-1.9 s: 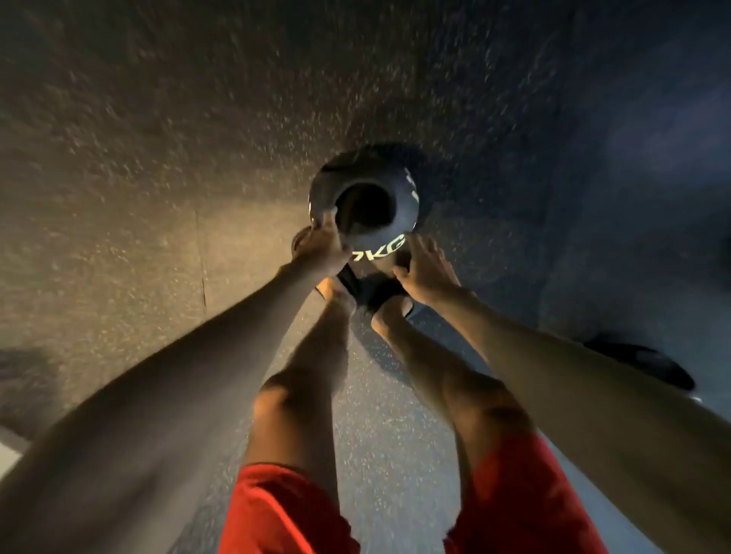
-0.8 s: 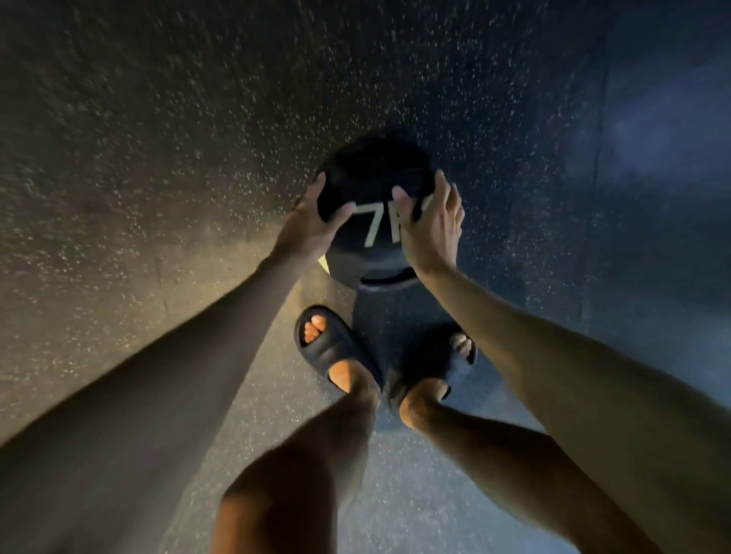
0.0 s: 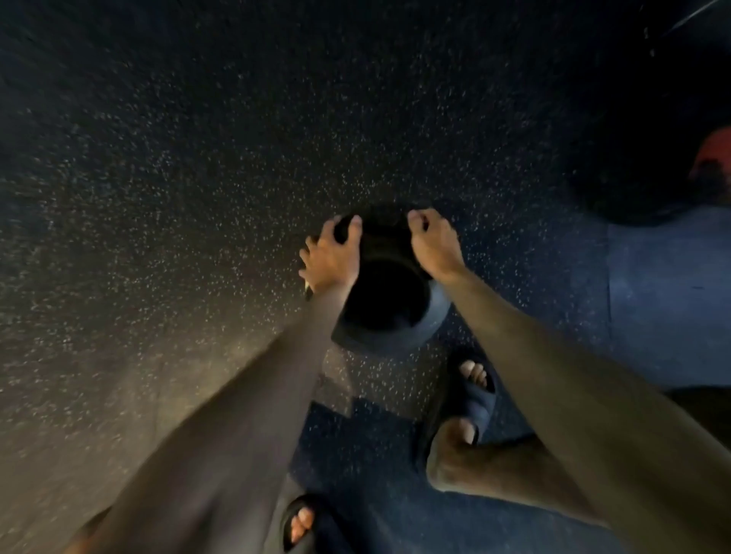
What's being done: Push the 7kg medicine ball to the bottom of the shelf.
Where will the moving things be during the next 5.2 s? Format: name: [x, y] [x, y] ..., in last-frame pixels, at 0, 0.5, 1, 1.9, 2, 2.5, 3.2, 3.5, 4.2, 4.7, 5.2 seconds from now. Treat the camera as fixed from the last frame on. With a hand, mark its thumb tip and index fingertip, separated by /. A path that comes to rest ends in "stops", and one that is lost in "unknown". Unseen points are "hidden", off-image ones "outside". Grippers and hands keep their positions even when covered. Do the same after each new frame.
black 7kg medicine ball with pale yellow handprint: [380, 280] [381, 216] [354, 150] [330, 74] [329, 70] [320, 52] outside outside outside outside outside
left hand: [352, 215]/[336, 218] [364, 204]/[324, 191] [328, 71]/[310, 91] outside/[321, 6] outside/[312, 6] outside outside outside outside outside outside
right hand: [409, 218]/[415, 217] [389, 154]/[404, 152] [385, 83]/[394, 100] [345, 1]/[375, 10] outside outside outside outside outside outside outside

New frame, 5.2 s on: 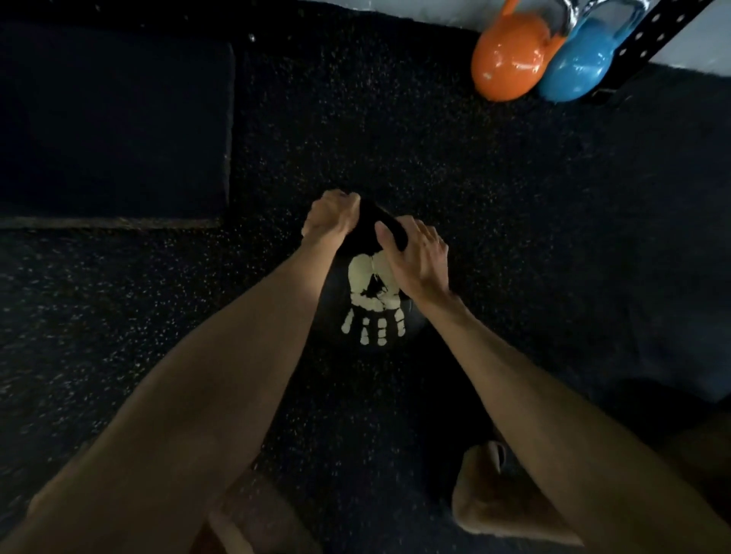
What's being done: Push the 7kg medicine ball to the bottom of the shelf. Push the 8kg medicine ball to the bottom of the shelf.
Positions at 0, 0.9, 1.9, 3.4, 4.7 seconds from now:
black 7kg medicine ball with pale yellow handprint: [375, 271] [359, 162] [324, 87] [278, 36] hidden
left hand: [349, 193]/[340, 206] [329, 102]/[322, 125] [307, 27]/[301, 54] [254, 9]/[245, 2] unknown
right hand: [379, 218]/[387, 224] [359, 119]/[367, 112] [330, 58]/[337, 59] [275, 17]/outside unknown

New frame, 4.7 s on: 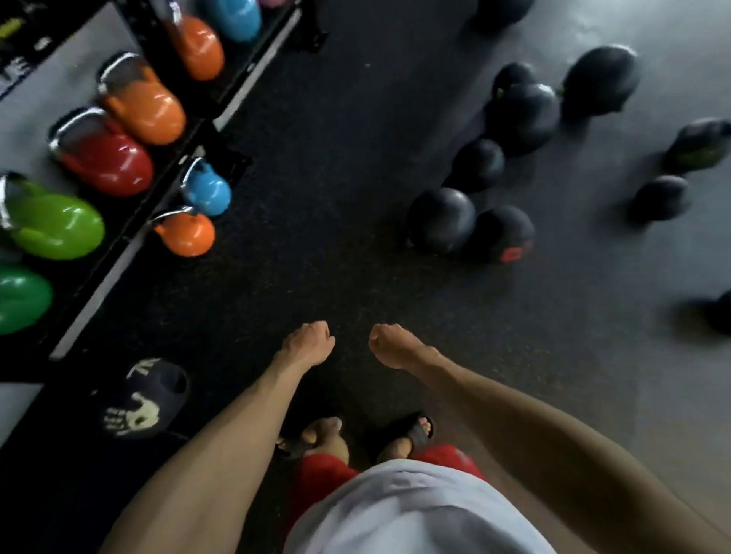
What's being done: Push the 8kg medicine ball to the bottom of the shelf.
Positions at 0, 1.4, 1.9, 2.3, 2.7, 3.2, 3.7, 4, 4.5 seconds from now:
left hand: [333, 337]/[329, 336] outside outside outside outside outside outside outside outside
right hand: [375, 336]/[377, 348] outside outside outside outside outside outside outside outside

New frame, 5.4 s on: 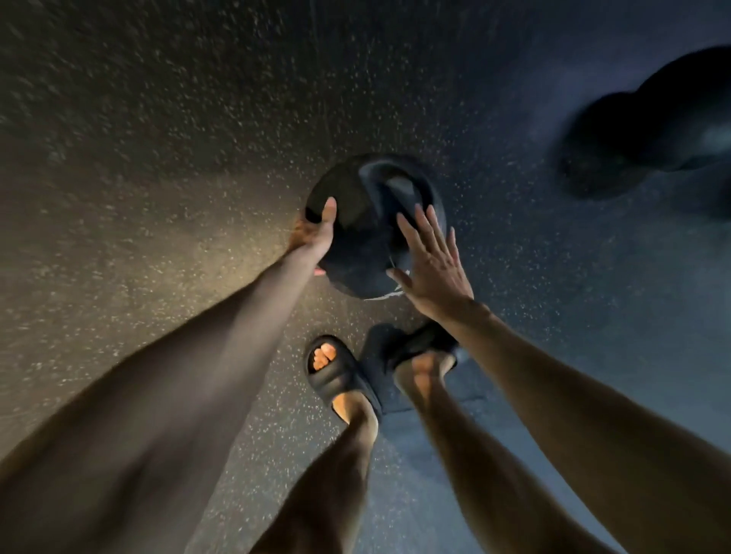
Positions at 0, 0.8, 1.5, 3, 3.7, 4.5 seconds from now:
black 8kg medicine ball with gray handprint: [376, 226] [342, 116] [265, 10] outside outside outside
left hand: [331, 200]/[316, 213] [320, 64]/[281, 58] outside outside outside outside
right hand: [388, 267]/[405, 214] [344, 91]/[355, 41] outside outside outside outside

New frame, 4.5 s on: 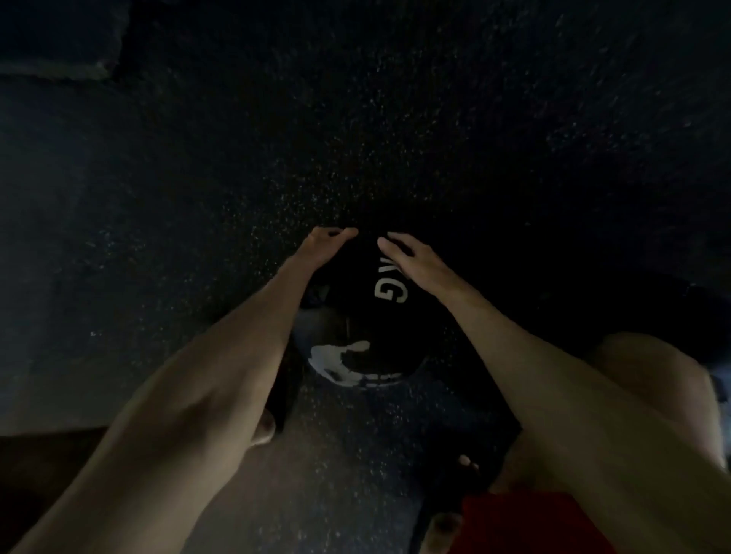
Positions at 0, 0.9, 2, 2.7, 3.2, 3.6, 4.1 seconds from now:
black 8kg medicine ball with gray handprint: [365, 311] [348, 225] [318, 115] [306, 66] [290, 39] [303, 0] outside
left hand: [359, 227]/[353, 236] [304, 114]/[308, 138] outside/[280, 13] outside outside outside outside
right hand: [376, 233]/[383, 235] [314, 140]/[339, 121] outside/[307, 14] outside outside outside outside

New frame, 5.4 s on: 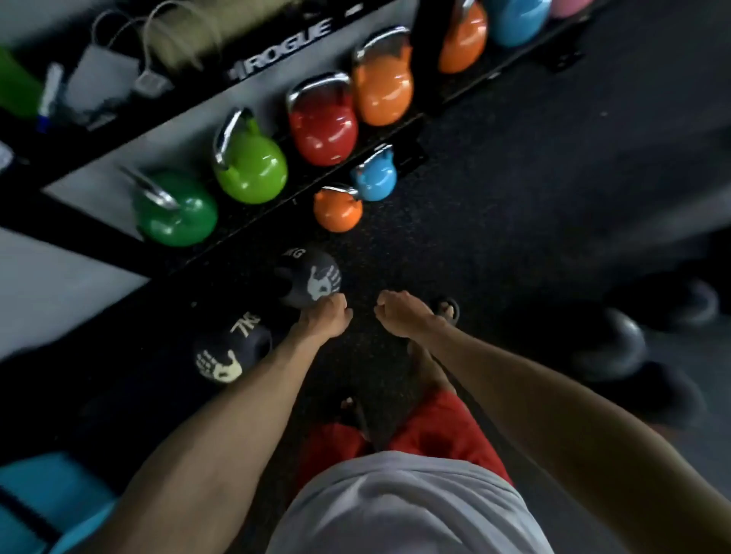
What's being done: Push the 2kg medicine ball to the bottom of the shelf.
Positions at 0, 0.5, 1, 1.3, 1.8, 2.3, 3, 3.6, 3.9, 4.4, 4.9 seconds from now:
black stitched 2kg medicine ball: [596, 342] [596, 342] [596, 342] [596, 342] [596, 342] [596, 342] [596, 342] [568, 328] [551, 307] [518, 293] [486, 279]
left hand: [354, 311]/[345, 313] [540, 420]/[529, 409] outside outside outside outside [652, 366]/[635, 346] [559, 329]/[545, 314] [578, 332]/[556, 308] [518, 294]/[495, 292] [525, 287]/[496, 282]
right hand: [381, 308]/[387, 312] [567, 446]/[559, 450] outside outside outside outside [675, 379]/[672, 361] [606, 346]/[614, 315] [568, 303]/[580, 284] [548, 296]/[545, 271] [503, 265]/[491, 248]

